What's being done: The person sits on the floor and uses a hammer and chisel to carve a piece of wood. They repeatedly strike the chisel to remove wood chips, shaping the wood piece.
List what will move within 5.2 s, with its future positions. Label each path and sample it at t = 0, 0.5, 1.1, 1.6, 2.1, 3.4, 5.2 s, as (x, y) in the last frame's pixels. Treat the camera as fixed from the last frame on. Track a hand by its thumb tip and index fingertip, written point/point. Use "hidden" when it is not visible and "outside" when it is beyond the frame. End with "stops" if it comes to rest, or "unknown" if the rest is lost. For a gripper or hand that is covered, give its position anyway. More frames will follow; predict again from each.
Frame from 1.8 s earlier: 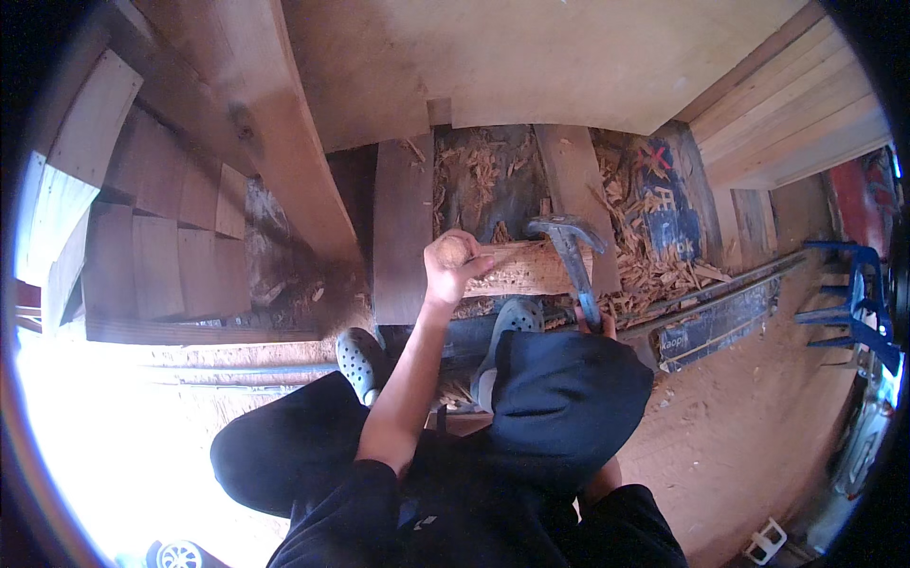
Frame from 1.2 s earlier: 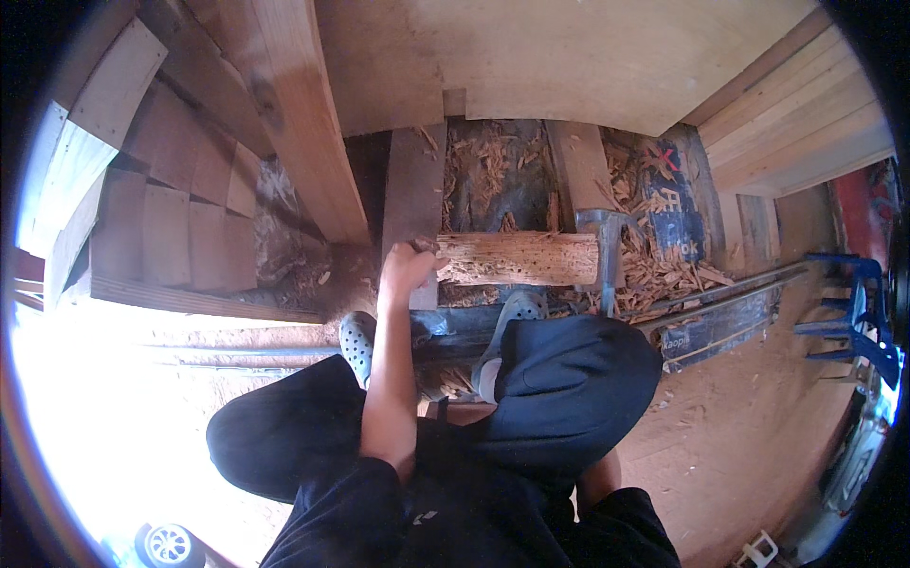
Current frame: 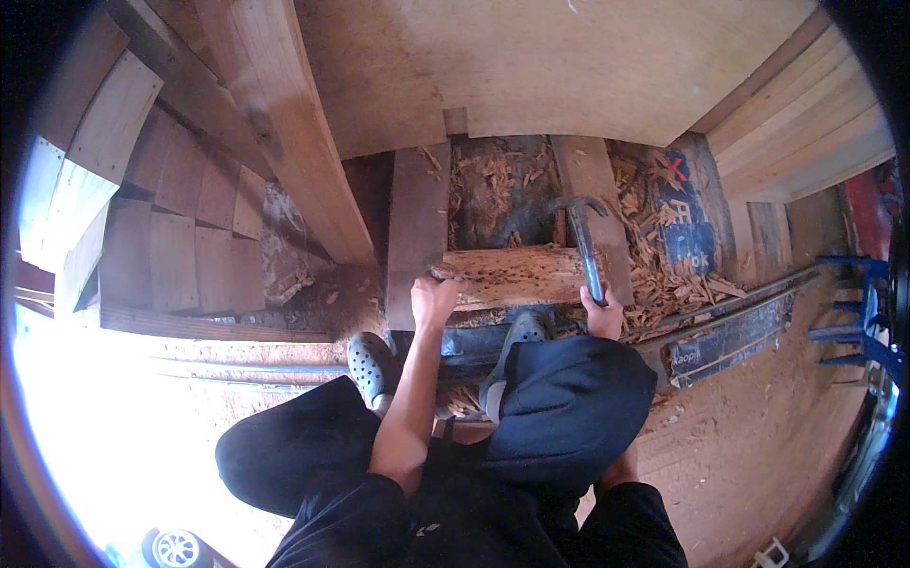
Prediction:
chisel with round wooden handle: (441, 275) (444, 273) (438, 272) (434, 251) (467, 251) (470, 258) (470, 263)
left hand: (462, 281)/(445, 288) (464, 278)/(450, 274) (460, 280)/(448, 275) (462, 247)/(446, 239) (508, 257)/(487, 249) (510, 270)/(491, 257) (511, 272)/(490, 261)

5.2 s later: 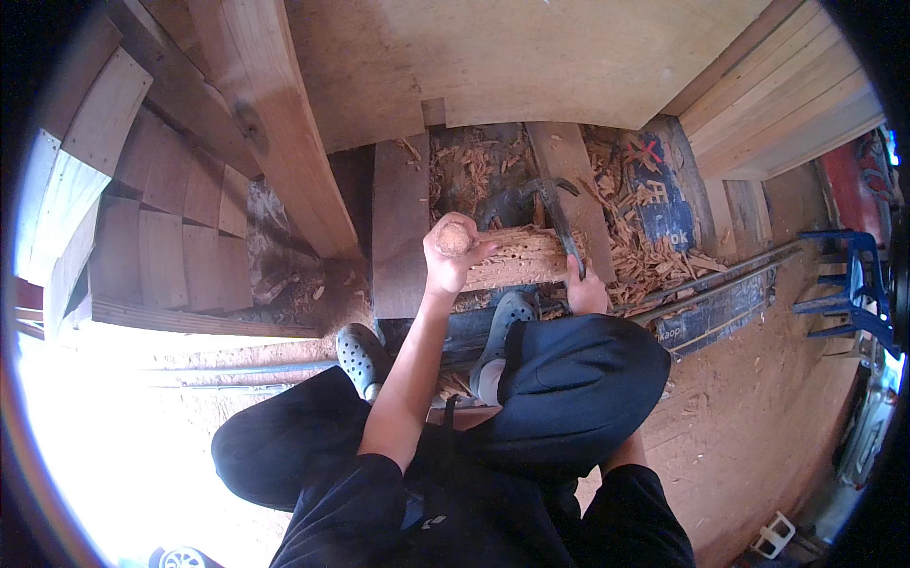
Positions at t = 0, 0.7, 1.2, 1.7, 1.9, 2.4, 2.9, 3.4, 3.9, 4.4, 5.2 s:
chisel with round wooden handle: (454, 239) (449, 232) (456, 235) (458, 236) (458, 236) (458, 236) (458, 236) (459, 236) (439, 227) (457, 232) (486, 248)
left hand: (495, 245)/(473, 235) (490, 240)/(470, 227) (494, 244)/(475, 231) (497, 244)/(477, 232) (497, 244)/(478, 232) (497, 243)/(477, 232) (496, 245)/(477, 232) (494, 247)/(476, 232) (479, 240)/(459, 220) (490, 247)/(476, 228) (509, 264)/(500, 243)

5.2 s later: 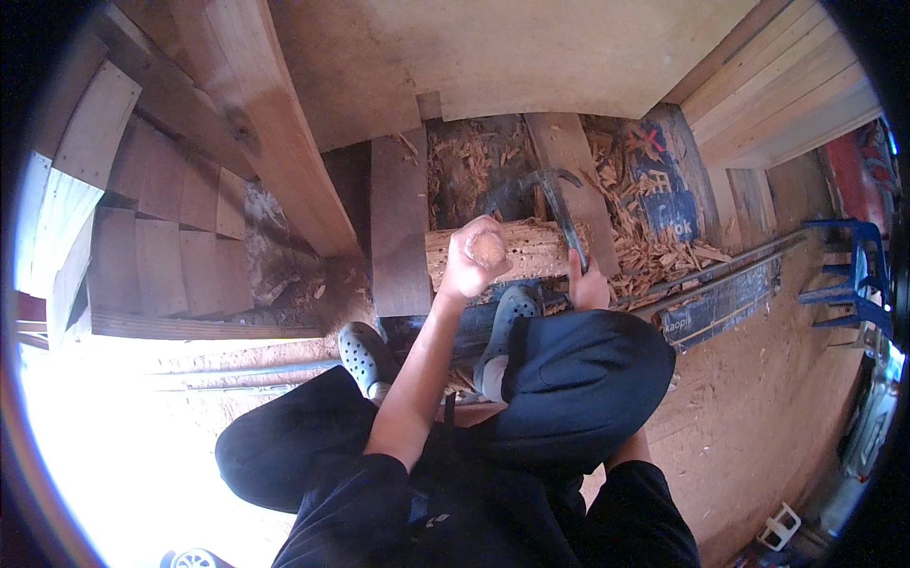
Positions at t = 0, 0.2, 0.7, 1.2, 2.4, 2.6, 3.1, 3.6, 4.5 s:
claw hammer with blue-black handle: (560, 212) (561, 211) (562, 220) (577, 279) (572, 279) (574, 276) (577, 276) (584, 260) (579, 256)
chisel with round wooden handle: (486, 248) (490, 251) (482, 251) (468, 251) (442, 277) (459, 288) (459, 289) (458, 292) (466, 278)
left hand: (510, 264)/(500, 244) (511, 269)/(503, 245) (505, 269)/(494, 252) (496, 260)/(485, 244) (465, 289)/(454, 292) (482, 304)/(471, 299) (480, 292)/(451, 286) (478, 291)/(454, 284) (493, 283)/(469, 271)
right hand: (573, 252)/(590, 260) (573, 252)/(594, 261) (576, 271)/(595, 284) (580, 327)/(595, 335) (558, 305)/(576, 300) (558, 299)/(579, 283) (561, 301)/(588, 280) (567, 284)/(580, 257) (560, 279)/(581, 254)

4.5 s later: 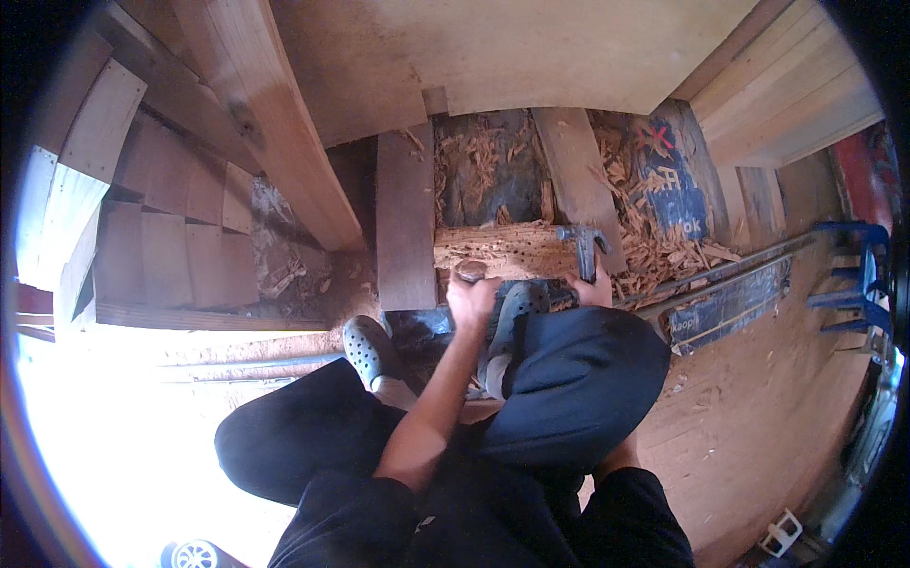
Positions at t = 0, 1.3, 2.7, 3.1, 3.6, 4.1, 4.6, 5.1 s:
chisel with round wooden handle: (471, 273) (491, 277) (464, 281) (459, 276) (452, 283) (449, 280) (424, 245) (435, 222)
left hand: (498, 279)/(474, 266) (514, 284)/(498, 274) (484, 283)/(459, 282) (480, 282)/(453, 275) (472, 291)/(450, 283) (468, 291)/(445, 278) (461, 247)/(439, 222) (467, 239)/(453, 212)

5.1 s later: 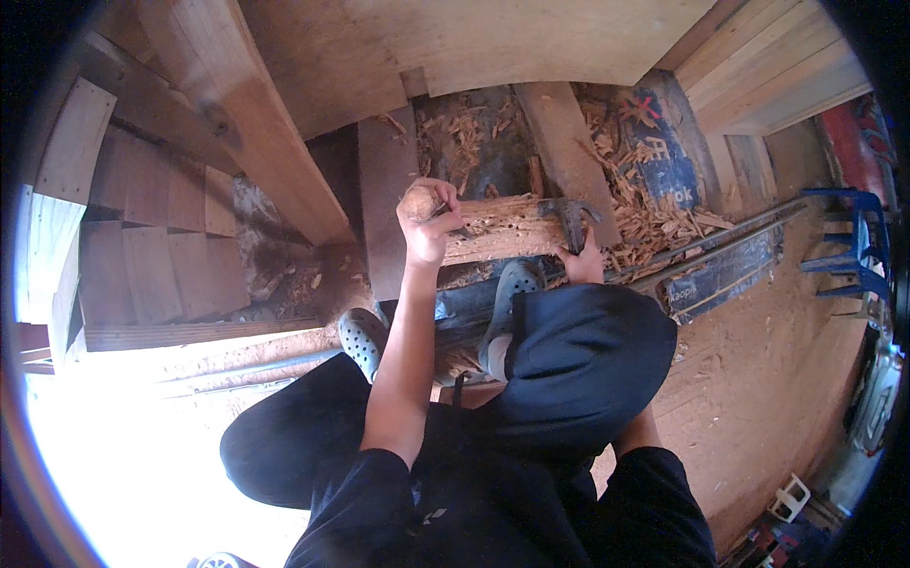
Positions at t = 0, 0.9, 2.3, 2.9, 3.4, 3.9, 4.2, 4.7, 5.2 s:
chisel with round wooden handle: (424, 206) (537, 262) (544, 267) (516, 252) (504, 249) stops
left hand: (458, 221)/(442, 194) (536, 275)/(547, 249) (542, 281)/(550, 254) (525, 268)/(528, 239) (519, 267)/(517, 240) stops

